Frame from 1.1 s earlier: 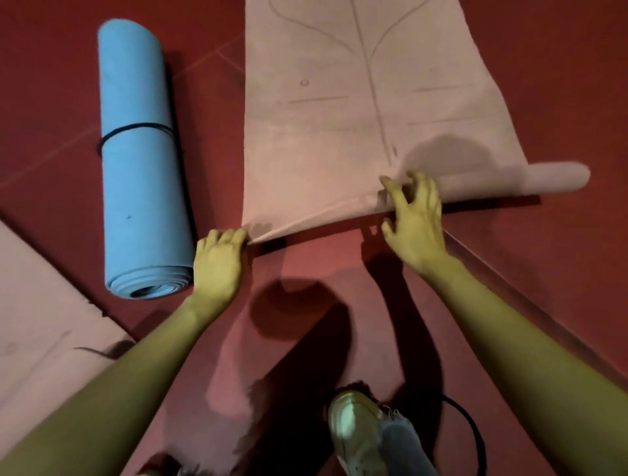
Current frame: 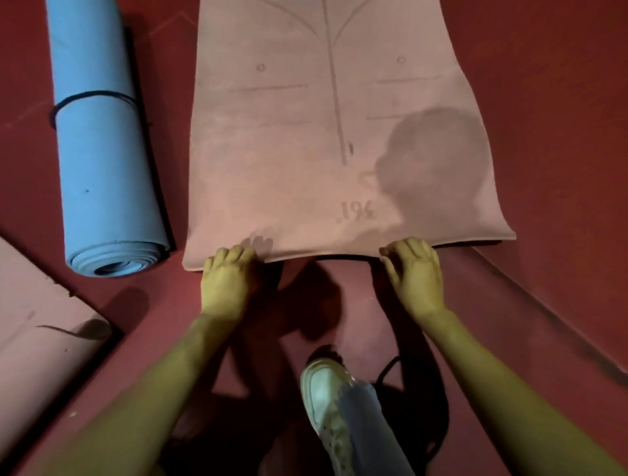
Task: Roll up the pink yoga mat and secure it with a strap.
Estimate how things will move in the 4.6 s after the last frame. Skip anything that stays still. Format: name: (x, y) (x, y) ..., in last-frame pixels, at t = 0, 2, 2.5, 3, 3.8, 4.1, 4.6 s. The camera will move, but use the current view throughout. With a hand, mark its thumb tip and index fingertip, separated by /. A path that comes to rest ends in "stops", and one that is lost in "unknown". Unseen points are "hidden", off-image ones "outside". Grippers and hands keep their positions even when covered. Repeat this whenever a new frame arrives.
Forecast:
pink yoga mat with alignment lines: (339, 133) hidden hidden (321, 183) (321, 173) (322, 172) (321, 166)

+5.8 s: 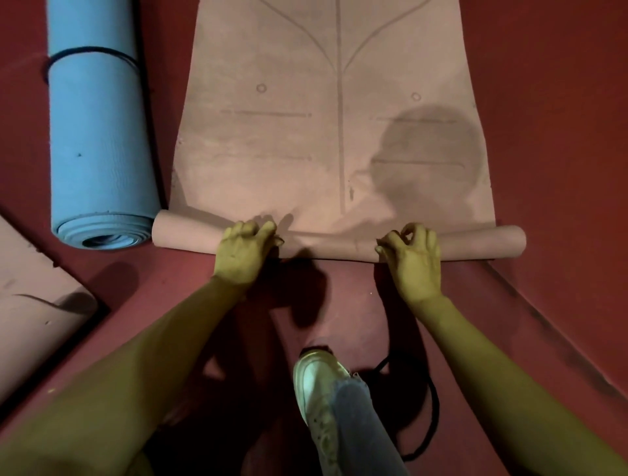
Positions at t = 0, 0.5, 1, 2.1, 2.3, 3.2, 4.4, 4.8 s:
pink yoga mat with alignment lines: (334, 135) (334, 134) (334, 130) (337, 109) (336, 107) (354, 125) (354, 135) (356, 127)
left hand: (278, 246)/(263, 242) (271, 251)/(261, 235) (275, 255)/(271, 231) (275, 239)/(266, 229) (277, 232)/(266, 224) (295, 263)/(291, 247) (287, 256)/(289, 237) (288, 248)/(291, 232)
right hand: (381, 246)/(387, 244) (392, 258)/(394, 236) (391, 248)/(393, 239) (396, 241)/(397, 223) (395, 225)/(395, 214) (420, 267)/(422, 244) (417, 261)/(427, 244) (420, 246)/(419, 225)

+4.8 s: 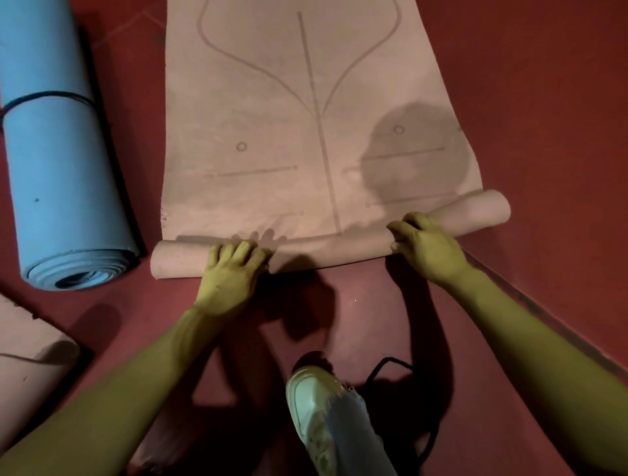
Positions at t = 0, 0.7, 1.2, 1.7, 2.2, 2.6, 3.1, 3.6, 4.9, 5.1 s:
pink yoga mat with alignment lines: (314, 139) (311, 130) (309, 124) (308, 112) (308, 104) (306, 95) (305, 94) (311, 122) (311, 138) (311, 134)
left hand: (264, 267)/(266, 251) (266, 256)/(256, 248) (266, 258)/(253, 239) (267, 229)/(259, 211) (273, 247)/(260, 230) (266, 220)/(255, 206) (255, 243)/(251, 209) (261, 271)/(252, 252) (254, 253)/(246, 244) (255, 253)/(244, 251)
right hand: (396, 247)/(392, 226) (390, 251)/(393, 230) (388, 235)/(384, 206) (383, 241)/(390, 209) (381, 218)/(382, 196) (386, 208)/(377, 191) (382, 212)/(372, 180) (388, 267)/(376, 227) (384, 269)/(378, 227) (380, 257)/(375, 222)

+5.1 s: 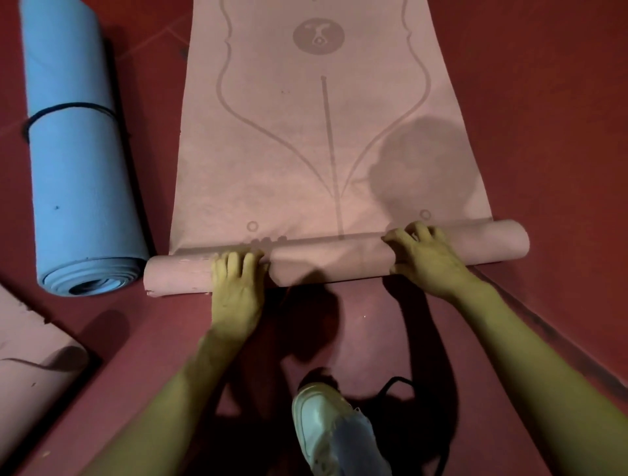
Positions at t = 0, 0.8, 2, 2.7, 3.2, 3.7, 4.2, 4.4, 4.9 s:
pink yoga mat with alignment lines: (326, 149) (324, 130) (320, 115) (324, 130) (328, 169) (325, 158) (326, 144) (324, 138) (325, 131)
left hand: (266, 266)/(255, 262) (268, 238)/(264, 233) (285, 238)/(262, 204) (277, 263)/(259, 239) (278, 307)/(258, 281) (275, 269)/(258, 257) (285, 267)/(265, 237) (282, 269)/(266, 235) (277, 238)/(269, 227)
right hand: (392, 273)/(387, 237) (382, 247)/(381, 213) (369, 228)/(378, 194) (372, 254)/(379, 222) (379, 292)/(392, 261) (382, 257)/(386, 244) (374, 248)/(379, 221) (370, 240)/(377, 223) (373, 238)/(379, 211)

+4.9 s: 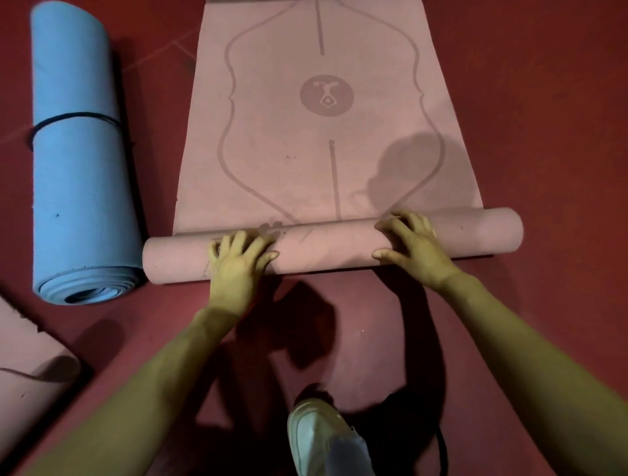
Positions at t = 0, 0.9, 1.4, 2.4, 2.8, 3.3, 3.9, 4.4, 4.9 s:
pink yoga mat with alignment lines: (326, 145) (326, 123) (326, 113) (335, 167) (333, 160) (332, 153) (332, 135) (332, 127) (329, 127)
left hand: (277, 250)/(268, 239) (268, 233)/(264, 210) (277, 252)/(268, 197) (270, 309)/(263, 270) (270, 276)/(257, 260) (279, 266)/(259, 251) (277, 230)/(260, 215) (284, 251)/(268, 205) (283, 242)/(270, 195)
right hand: (372, 252)/(378, 225) (376, 234)/(376, 199) (368, 234)/(368, 186) (368, 297)/(379, 258) (370, 270)/(375, 256) (359, 258)/(373, 237) (364, 226)/(376, 214) (359, 244)/(368, 200) (353, 242)/(362, 189)

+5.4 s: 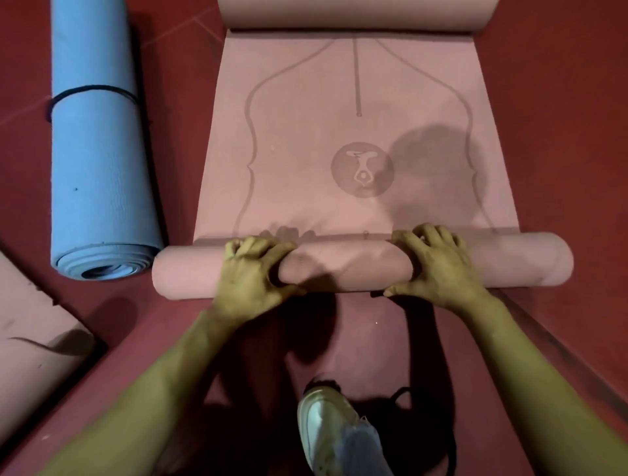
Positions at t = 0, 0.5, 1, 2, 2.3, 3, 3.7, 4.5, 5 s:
pink yoga mat with alignment lines: (359, 155) (358, 144) (361, 129) (361, 107) (362, 100) (360, 100) (364, 173) (366, 144) (366, 135)
left hand: (304, 289)/(291, 245) (305, 254)/(301, 216) (314, 250)/(299, 215) (311, 207)/(294, 189) (316, 213)/(294, 178) (304, 226)/(298, 170) (301, 308)/(291, 255) (311, 252)/(293, 212) (311, 205)/(297, 193)
right hand: (384, 295)/(393, 239) (386, 254)/(398, 232) (374, 240)/(389, 201) (372, 200)/(403, 178) (378, 209)/(398, 163) (364, 217)/(381, 160) (368, 302)/(392, 256) (382, 238)/(388, 210) (385, 218)/(392, 196)

